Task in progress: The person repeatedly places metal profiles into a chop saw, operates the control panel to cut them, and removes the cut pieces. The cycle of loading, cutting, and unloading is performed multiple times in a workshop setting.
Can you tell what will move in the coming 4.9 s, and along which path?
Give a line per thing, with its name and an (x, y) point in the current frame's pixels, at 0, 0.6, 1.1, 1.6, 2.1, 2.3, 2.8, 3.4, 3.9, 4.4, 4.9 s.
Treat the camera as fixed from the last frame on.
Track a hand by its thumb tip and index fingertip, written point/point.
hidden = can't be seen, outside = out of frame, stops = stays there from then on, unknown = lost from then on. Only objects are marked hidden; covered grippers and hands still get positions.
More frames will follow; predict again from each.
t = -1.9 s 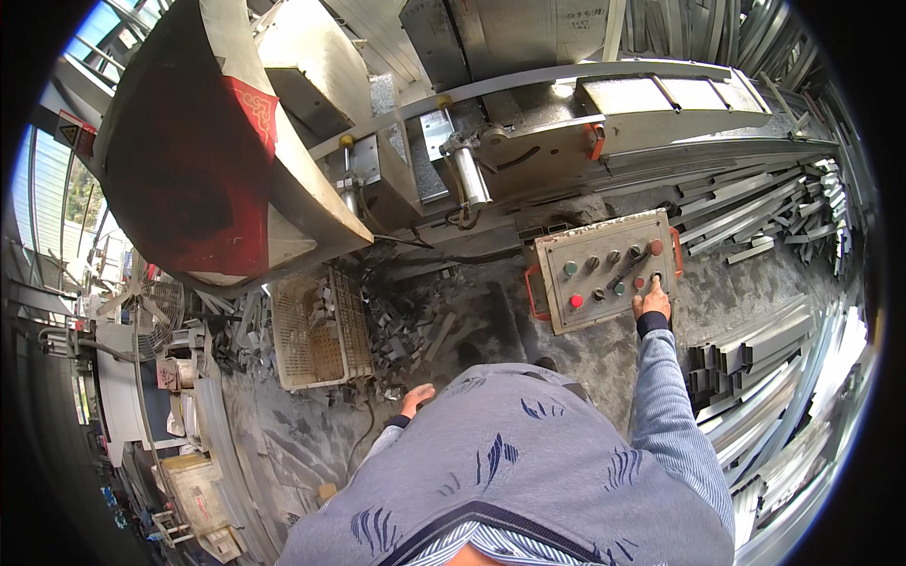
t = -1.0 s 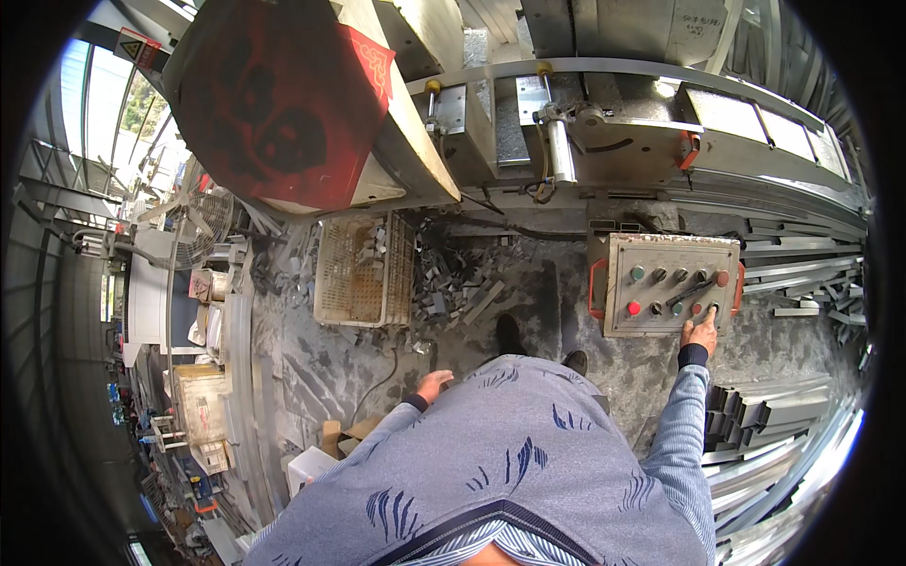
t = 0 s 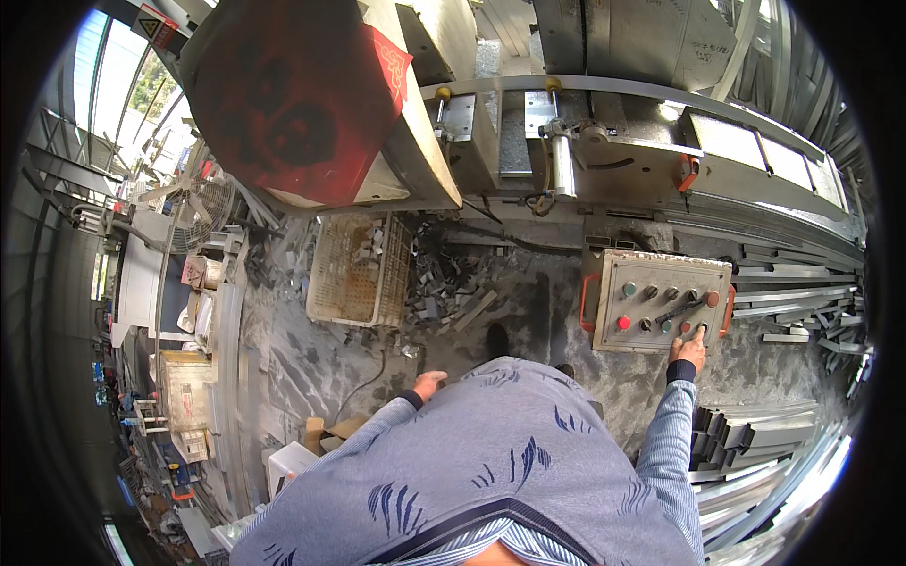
long aluminium profile: (627, 86) (627, 86) (627, 86) (627, 86) (627, 86) (627, 86) (627, 86) (627, 91) (628, 98) (614, 98) (599, 96)
left hand: (441, 379)/(447, 376) (454, 379)/(454, 378) (454, 380)/(455, 377) (457, 388)/(457, 385) (471, 392)/(471, 391) (475, 387)/(473, 384) (508, 322)/(506, 309) (513, 96)/(515, 80) (529, 87)/(531, 82) (519, 92)/(520, 87) (508, 90)/(509, 86)
right hand: (682, 342)/(705, 325) (682, 340)/(705, 326) (683, 341)/(706, 324) (656, 330)/(658, 335) (650, 314)/(647, 323) (649, 314)/(649, 325) (650, 316)/(649, 324) (658, 326)/(658, 334) (660, 346)/(660, 345) (666, 359)/(666, 358) (677, 369)/(672, 368)

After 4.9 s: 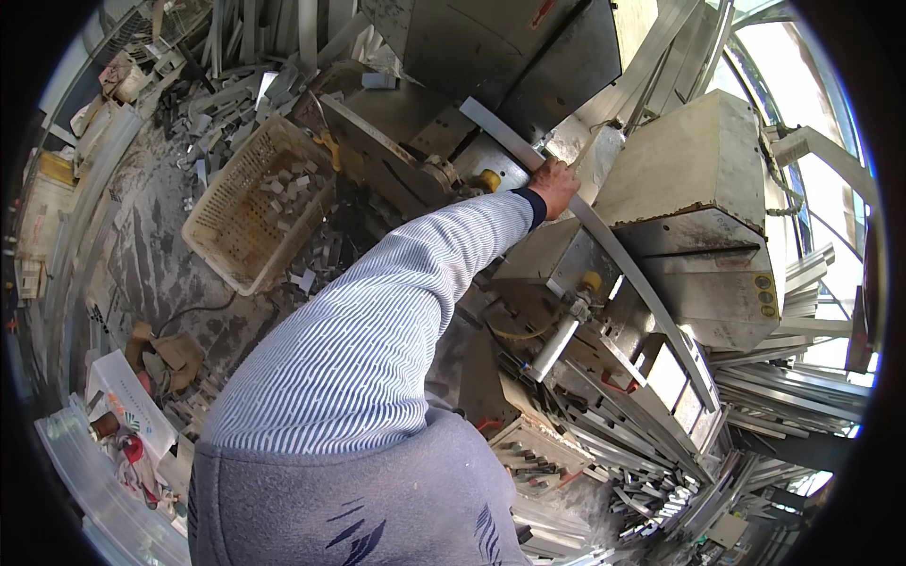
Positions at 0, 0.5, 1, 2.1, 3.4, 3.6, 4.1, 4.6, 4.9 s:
long aluminium profile: (613, 246) (611, 247) (610, 249) (624, 271) (633, 244) stops
left hand: (565, 192)/(568, 188) (560, 194)/(568, 188) (559, 194)/(568, 187) (560, 195)/(571, 182) (294, 365)/(290, 356) (312, 358)/(310, 348) (356, 374)/(357, 364) (320, 374)/(318, 367) (330, 377)/(331, 369)
right hand: (498, 470)/(494, 466) (509, 470)/(502, 469) (501, 469)/(492, 470) (508, 472)/(505, 470) (518, 475)/(538, 473) stops

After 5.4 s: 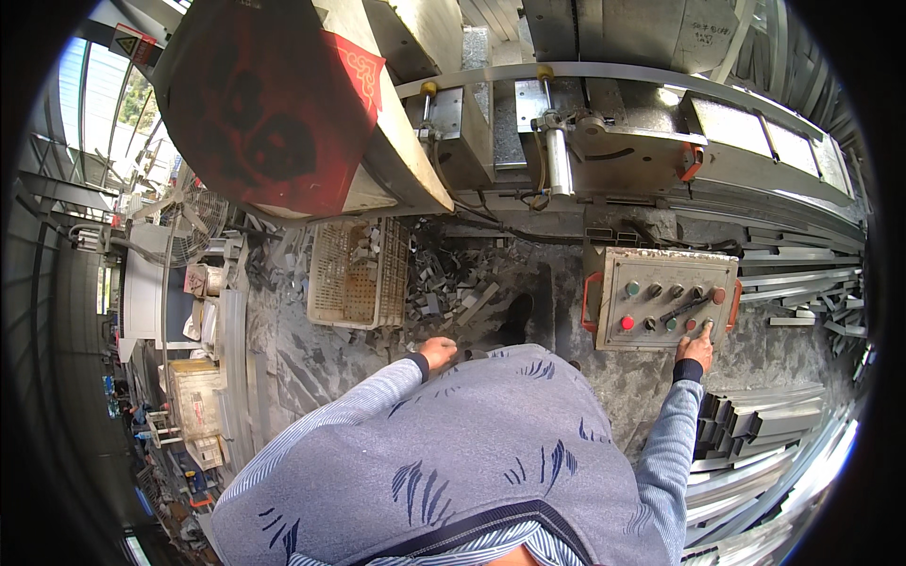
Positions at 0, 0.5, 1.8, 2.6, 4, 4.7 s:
left hand: (456, 348)/(455, 346) (464, 344)/(463, 341) (470, 345)/(468, 341) (479, 345)/(477, 341) (512, 128)/(506, 109) (517, 78)/(519, 75)
right hand: (688, 340)/(712, 321) (688, 341)/(713, 321) (687, 340)/(713, 321) (684, 347)/(713, 324) (654, 323)/(653, 334) (666, 341)/(665, 340)

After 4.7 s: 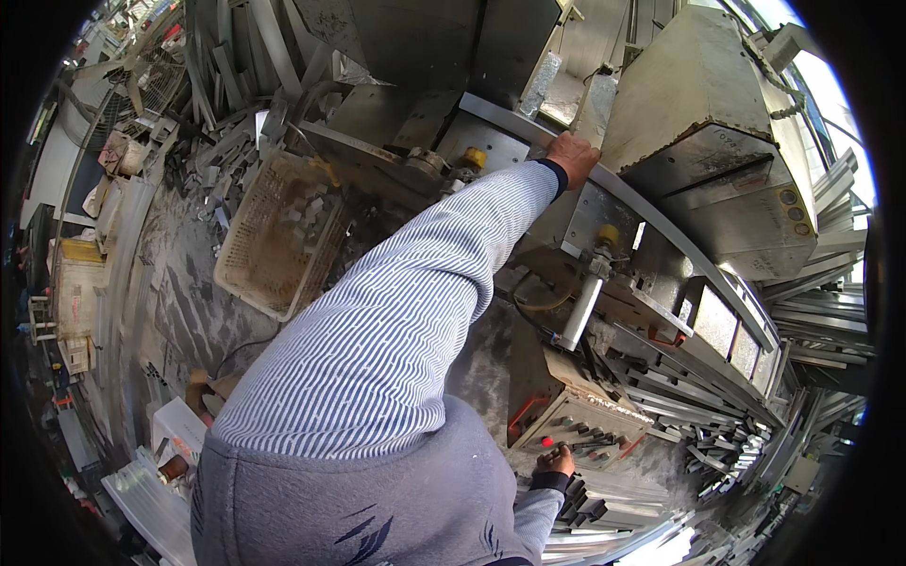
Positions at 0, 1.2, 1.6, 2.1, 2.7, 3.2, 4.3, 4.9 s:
long aluminium profile: (650, 214) (625, 200) (627, 200) (623, 199) (627, 200) (626, 197) (655, 219) (674, 222)
left hand: (581, 163)/(584, 160) (559, 153)/(563, 148) (558, 152)/(564, 147) (556, 154)/(562, 147) (558, 153)/(564, 146) (560, 152)/(564, 144) (553, 145)/(559, 137) (514, 320)/(524, 311)
right hand: (563, 445)/(562, 445) (563, 448)/(561, 451) (563, 448)/(562, 449) (564, 448)/(561, 451) (565, 445)/(563, 449) (569, 448)/(564, 446) (568, 455)/(561, 453) (577, 454)/(589, 450)

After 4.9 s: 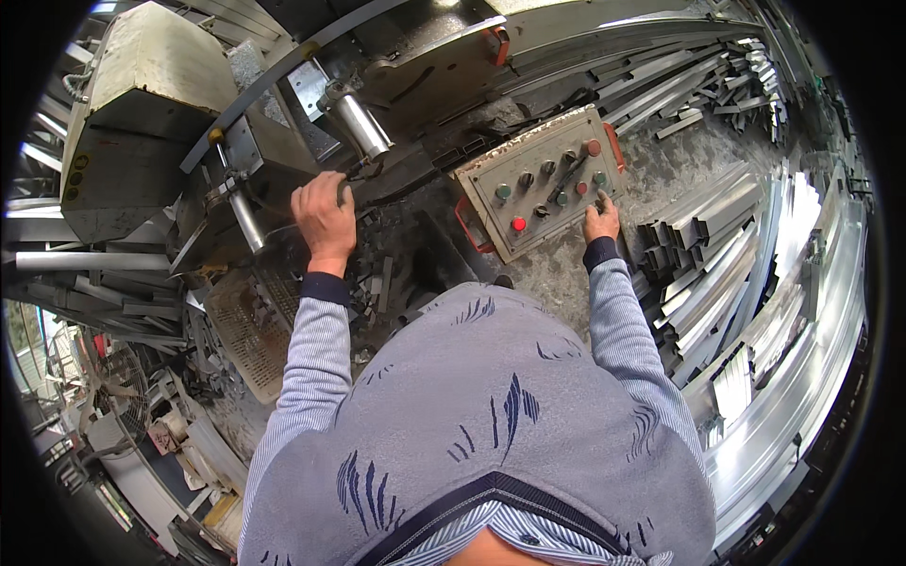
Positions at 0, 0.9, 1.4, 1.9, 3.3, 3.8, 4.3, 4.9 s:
left hand: (347, 192)/(341, 180) (406, 302)/(400, 295) (390, 325)/(384, 321) (399, 329)/(396, 323) (397, 337)/(391, 334) (397, 338)/(393, 334) (399, 334)/(396, 331) (402, 320)/(398, 316)
right hand: (591, 207)/(598, 193) (582, 200)/(592, 175) (585, 202)/(595, 173) (587, 201)/(598, 171) stops

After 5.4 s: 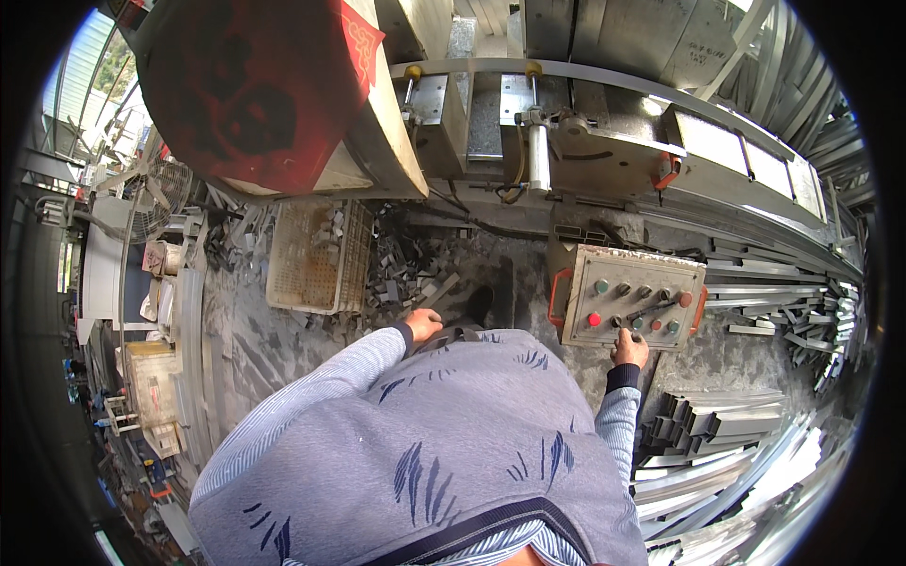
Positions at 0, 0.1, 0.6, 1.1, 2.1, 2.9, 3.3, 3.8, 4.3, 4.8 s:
long aluminium profile: (609, 76) (609, 76) (609, 76) (609, 76) (589, 88) (577, 87) (577, 87) (581, 89) (578, 89) (600, 87)
left hand: (442, 327)/(439, 320) (441, 327)/(438, 321) (453, 318)/(453, 309) (493, 122)/(493, 105) (499, 73)/(502, 74) (477, 78)/(481, 72) (476, 79)/(480, 72) (479, 80)/(483, 73) (480, 78)/(482, 72) (473, 71)/(478, 69)
right hand: (623, 330)/(626, 333) (617, 325)/(616, 332) (616, 317)/(614, 323) (620, 318)/(618, 327) (621, 355)/(626, 352) (619, 352)/(625, 349) (632, 344)/(631, 345) (632, 349)/(631, 351) (634, 344)/(630, 345) (634, 344)/(630, 343)

